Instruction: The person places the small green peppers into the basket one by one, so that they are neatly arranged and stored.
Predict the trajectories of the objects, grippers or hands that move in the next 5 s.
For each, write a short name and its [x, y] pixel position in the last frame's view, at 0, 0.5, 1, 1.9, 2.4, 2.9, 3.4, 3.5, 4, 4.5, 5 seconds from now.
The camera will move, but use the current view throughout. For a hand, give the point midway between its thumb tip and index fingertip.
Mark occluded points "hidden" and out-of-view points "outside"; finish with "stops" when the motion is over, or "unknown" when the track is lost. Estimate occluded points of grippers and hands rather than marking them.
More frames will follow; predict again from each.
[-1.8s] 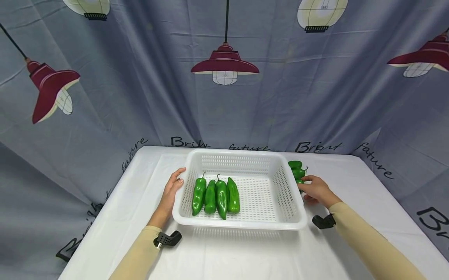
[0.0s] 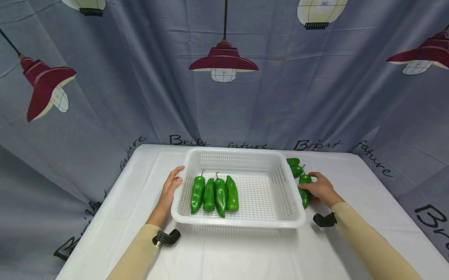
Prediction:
green pepper: [304, 191] [307, 193] [308, 193] [310, 189] [308, 183] [300, 173] [287, 173] [284, 175] [270, 179] [263, 181] [255, 183]
right hand: [312, 180] [315, 182] [317, 182] [317, 179] [314, 170] [305, 159] [291, 158] [288, 159] [273, 164] [266, 167] [258, 169]

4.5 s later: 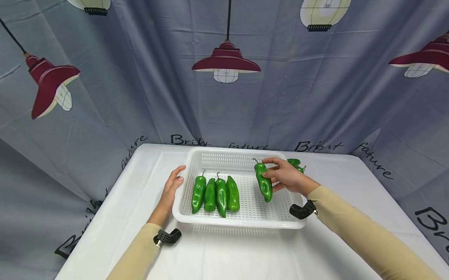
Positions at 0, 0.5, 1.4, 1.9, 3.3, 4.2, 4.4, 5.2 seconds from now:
green pepper: [264, 182] [256, 184] [249, 189] [246, 192] [245, 197] stops
right hand: [267, 168] [259, 170] [251, 176] [248, 180] [246, 185] stops

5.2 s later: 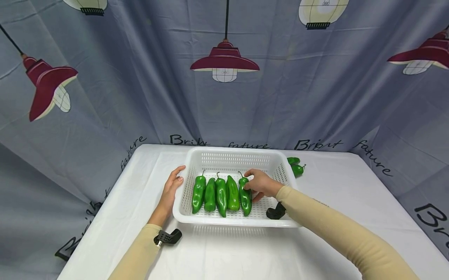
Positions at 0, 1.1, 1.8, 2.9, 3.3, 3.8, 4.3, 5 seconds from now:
right hand: [248, 183] [297, 154] [316, 161] [310, 166] [305, 166] [302, 165] [299, 166] [307, 169]

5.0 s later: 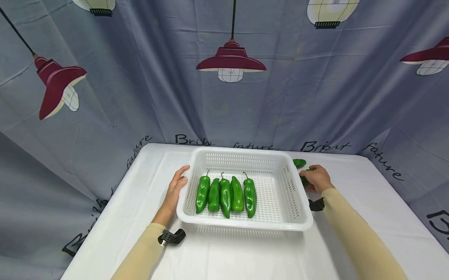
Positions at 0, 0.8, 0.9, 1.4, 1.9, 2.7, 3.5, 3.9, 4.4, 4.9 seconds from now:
green pepper: [305, 180] [311, 192] [311, 192] [312, 197] [312, 199] [314, 200] [317, 185] [312, 174] [293, 175] [279, 178]
right hand: [313, 171] [315, 181] [315, 181] [318, 185] [318, 187] [321, 187] [322, 171] [315, 159] [295, 160] [281, 164]

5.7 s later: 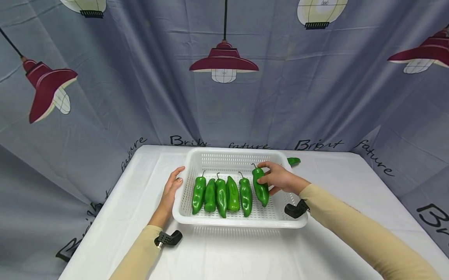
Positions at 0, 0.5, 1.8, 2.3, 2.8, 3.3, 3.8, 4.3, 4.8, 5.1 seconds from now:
green pepper: [260, 187] [258, 190] [255, 195] stops
right hand: [262, 174] [258, 179] [259, 183] [259, 182] [266, 164] [286, 147] [302, 144] [307, 150] [303, 156] [301, 157]

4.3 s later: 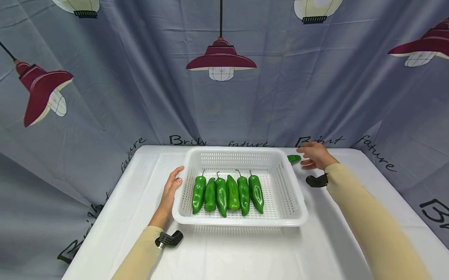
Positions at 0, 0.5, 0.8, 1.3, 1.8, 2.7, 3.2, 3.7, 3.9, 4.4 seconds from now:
right hand: [307, 147] [303, 153] [301, 155] [301, 155] [300, 155] [294, 158] stops

